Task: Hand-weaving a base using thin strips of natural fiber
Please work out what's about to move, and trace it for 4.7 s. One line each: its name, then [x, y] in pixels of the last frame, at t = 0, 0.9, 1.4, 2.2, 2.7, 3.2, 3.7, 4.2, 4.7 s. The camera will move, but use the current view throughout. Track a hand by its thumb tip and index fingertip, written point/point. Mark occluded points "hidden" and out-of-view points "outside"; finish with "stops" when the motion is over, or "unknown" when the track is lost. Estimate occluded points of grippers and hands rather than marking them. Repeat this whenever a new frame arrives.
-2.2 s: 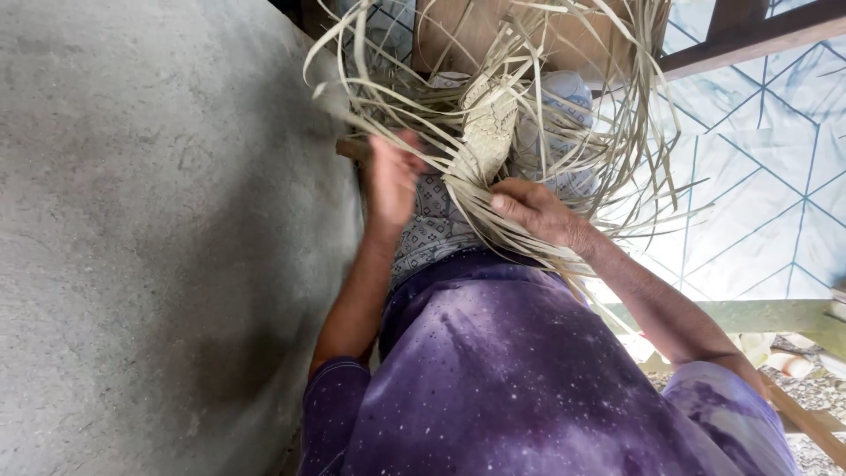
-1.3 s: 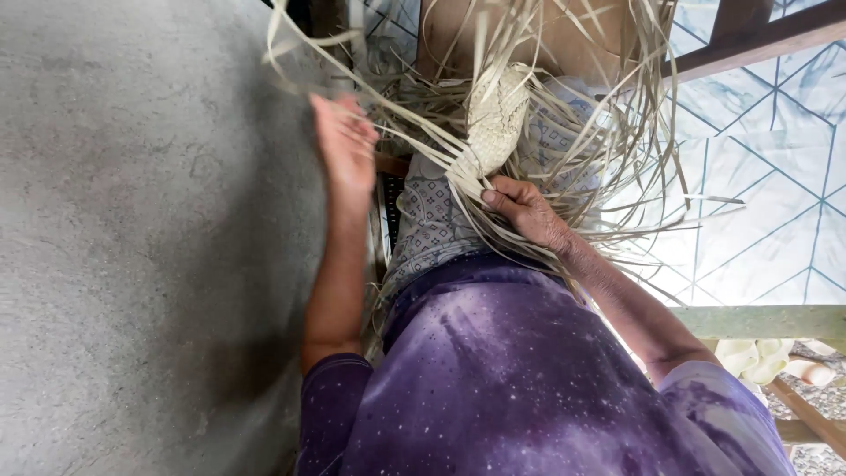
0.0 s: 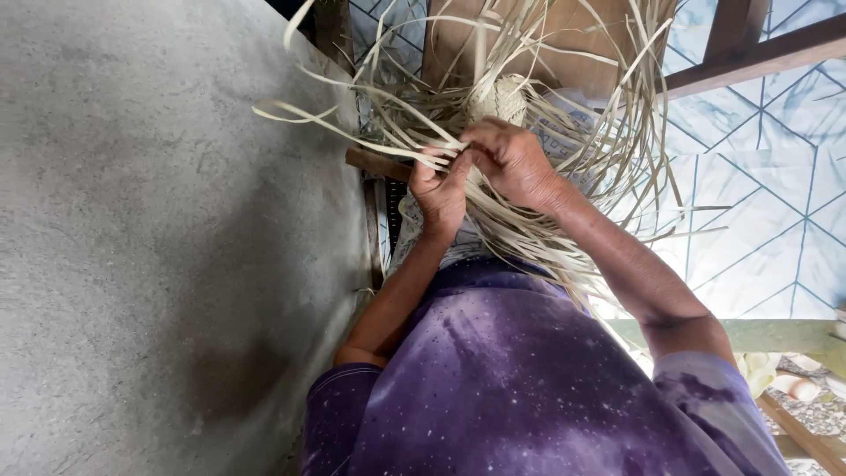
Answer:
left hand: [475, 153]/[454, 144] [470, 144]/[464, 159] [463, 206]/[460, 219] [454, 177]/[453, 176] [461, 178]/[457, 176] [455, 177]/[452, 179] [460, 178]/[457, 181] [458, 171]/[458, 173] [463, 169]/[456, 164]
right hand: [463, 151]/[455, 139] [475, 168]/[500, 188] [477, 177]/[499, 190] [488, 182]/[495, 157] [483, 225]/[476, 184] [509, 211]/[508, 206] [489, 184]/[487, 177] [446, 168]/[449, 163] [442, 167]/[447, 172]

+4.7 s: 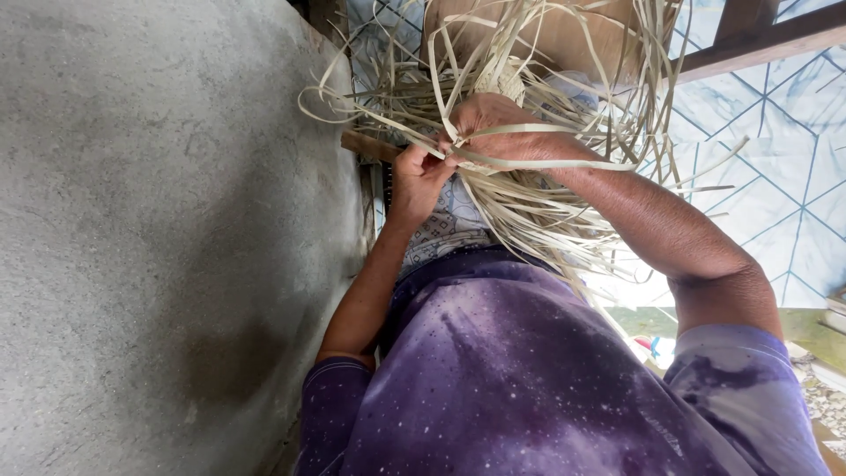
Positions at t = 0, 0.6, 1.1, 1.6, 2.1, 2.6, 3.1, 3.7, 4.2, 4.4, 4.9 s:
left hand: [464, 158]/[457, 153] [464, 161]/[467, 160] [474, 163]/[469, 159] [469, 153]/[469, 148] [478, 162]/[478, 159] [469, 150]/[465, 145] [470, 160]/[451, 164] [474, 145]/[478, 144] [478, 154]/[475, 142] [463, 145]/[472, 135] [479, 150]/[480, 143]
right hand: [443, 155]/[448, 160] [467, 160]/[453, 164] [471, 137]/[450, 138] [471, 162]/[466, 168] [449, 147]/[458, 140] [467, 155]/[470, 161] [464, 151]/[458, 142] [485, 153]/[481, 154] [448, 138]/[457, 136] [464, 134]/[469, 149] [465, 139]/[475, 150]

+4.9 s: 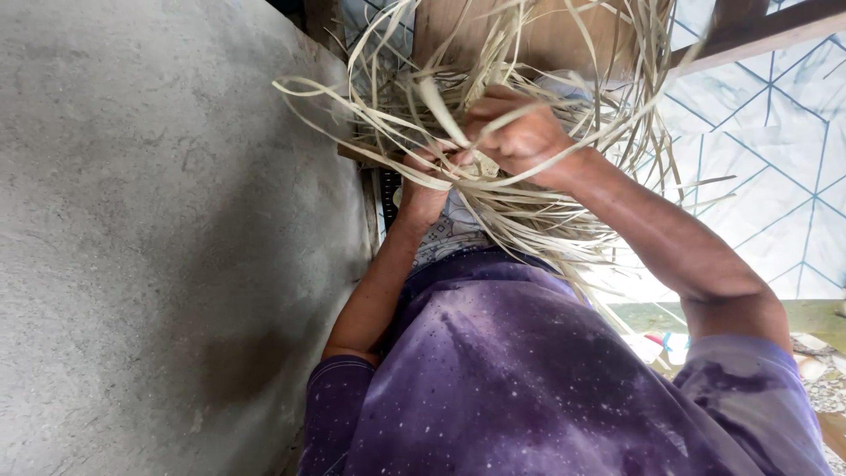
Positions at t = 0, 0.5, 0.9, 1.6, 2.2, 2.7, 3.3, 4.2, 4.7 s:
woven palm fiber piece with loose strips: [486, 122] [482, 137] [480, 143] [498, 120] [507, 138] [498, 136] [493, 135] [485, 136] [503, 147]
left hand: [471, 155]/[473, 148] [447, 148]/[449, 143] [444, 150]/[442, 158] [483, 159]/[471, 127] [491, 141]/[484, 161] [463, 148]/[471, 150] [484, 158]/[461, 138] [227, 15]/[236, 28] [382, 168]/[366, 192]
right hand: [456, 145]/[466, 156] [460, 141]/[448, 135] [441, 131]/[445, 135] [470, 202]/[480, 147] [569, 187]/[569, 172] [657, 353]/[591, 307] [491, 212]/[504, 172] [505, 190]/[524, 209] [513, 182]/[507, 193]

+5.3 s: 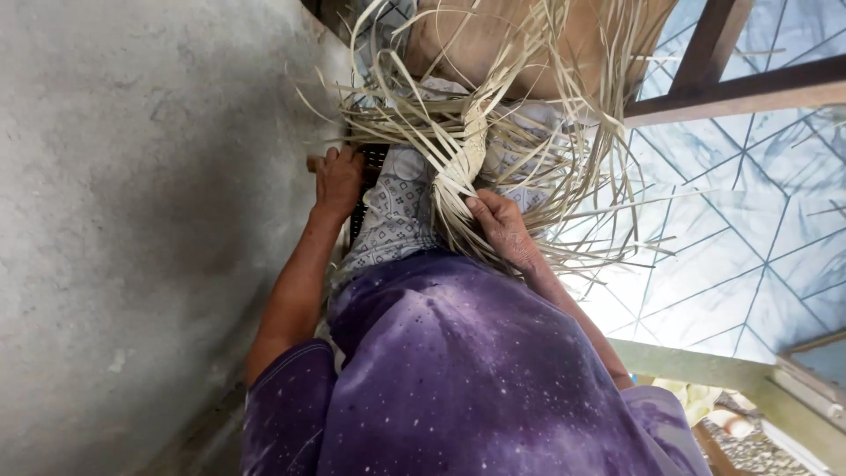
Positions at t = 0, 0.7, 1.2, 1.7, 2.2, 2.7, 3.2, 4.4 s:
woven palm fiber piece with loose strips: [465, 153] [451, 151] [446, 172] [467, 125] [460, 126] [476, 116] [459, 128] [452, 110]
left hand: [359, 169]/[360, 161] [379, 180]/[375, 196] [466, 18]/[493, 28] outside [395, 67]/[402, 77] [467, 134]/[453, 74] unknown
right hand: [471, 199]/[473, 218] [445, 206]/[452, 218] [411, 239]/[403, 226] [425, 170]/[422, 185] [428, 176]/[424, 182] [429, 177]/[420, 172] [427, 184]/[425, 191] [426, 130]/[416, 112]

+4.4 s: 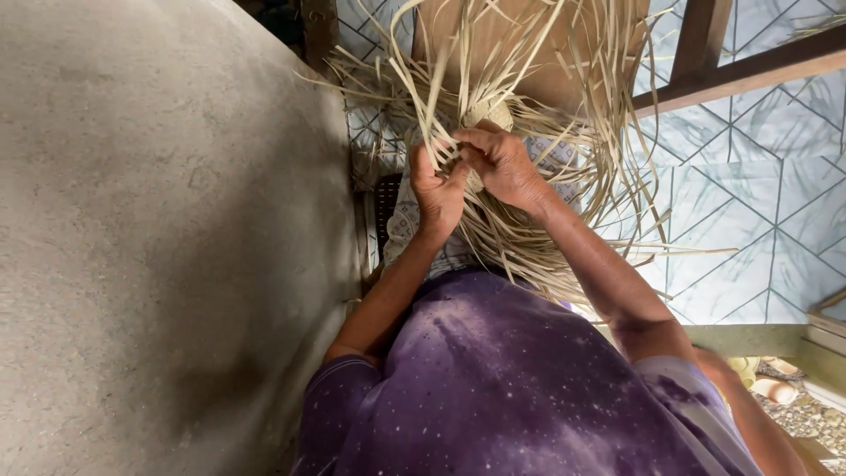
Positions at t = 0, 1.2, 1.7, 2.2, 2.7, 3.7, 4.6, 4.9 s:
woven palm fiber piece with loose strips: [485, 126] [484, 139] [481, 143] [477, 140] [477, 139] [482, 145] [478, 135] [478, 135]
left hand: [471, 150]/[448, 138] [436, 150]/[440, 161] [433, 150]/[427, 178] [446, 167]/[435, 172] [439, 168]/[434, 165] [449, 171]/[444, 170] [439, 171]/[441, 170] [442, 172]/[441, 170]
right hand: [462, 149]/[450, 134] [464, 170]/[473, 194] [470, 183]/[482, 195] [470, 179]/[477, 185] [470, 180]/[474, 185] [466, 223]/[486, 190] [434, 162]/[423, 153] [430, 162]/[415, 156]

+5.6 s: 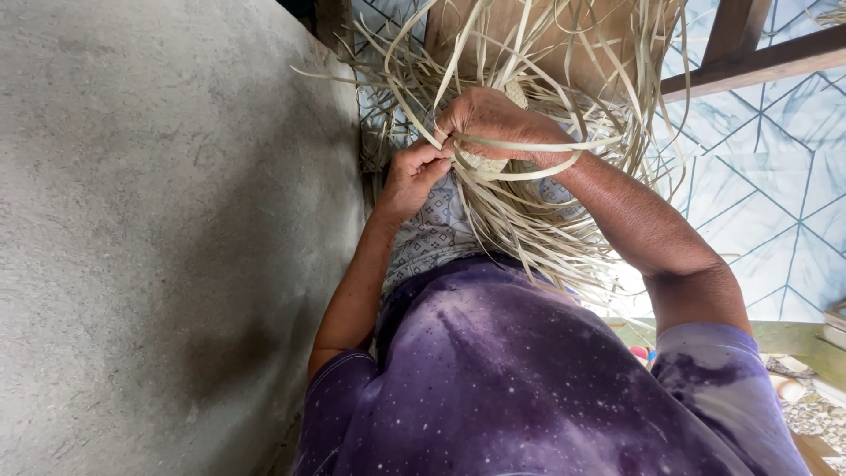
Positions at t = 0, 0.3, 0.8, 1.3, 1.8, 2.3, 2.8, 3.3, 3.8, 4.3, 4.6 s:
woven palm fiber piece with loose strips: [494, 122] [495, 121] [501, 123] [498, 122] [497, 128] [500, 125] [497, 136] [492, 146] [495, 119] [493, 123] [490, 133]
left hand: [449, 163]/[454, 155] [459, 160]/[457, 156] [460, 157]/[463, 159] [462, 155]/[464, 151] [469, 157]/[462, 151] [462, 156]/[461, 150] [474, 162]/[475, 161] [466, 157]/[471, 156] [467, 139]/[467, 138] [469, 151]/[465, 153] [464, 144]/[460, 147]
right hand: [458, 139]/[438, 153] [453, 143]/[433, 154] [462, 162]/[456, 166] [453, 153]/[450, 155] [454, 147]/[456, 154] [466, 156]/[457, 163] [446, 142]/[450, 141] [454, 127]/[464, 136] [475, 159]/[477, 160] [464, 147]/[463, 150] [506, 162]/[508, 164]

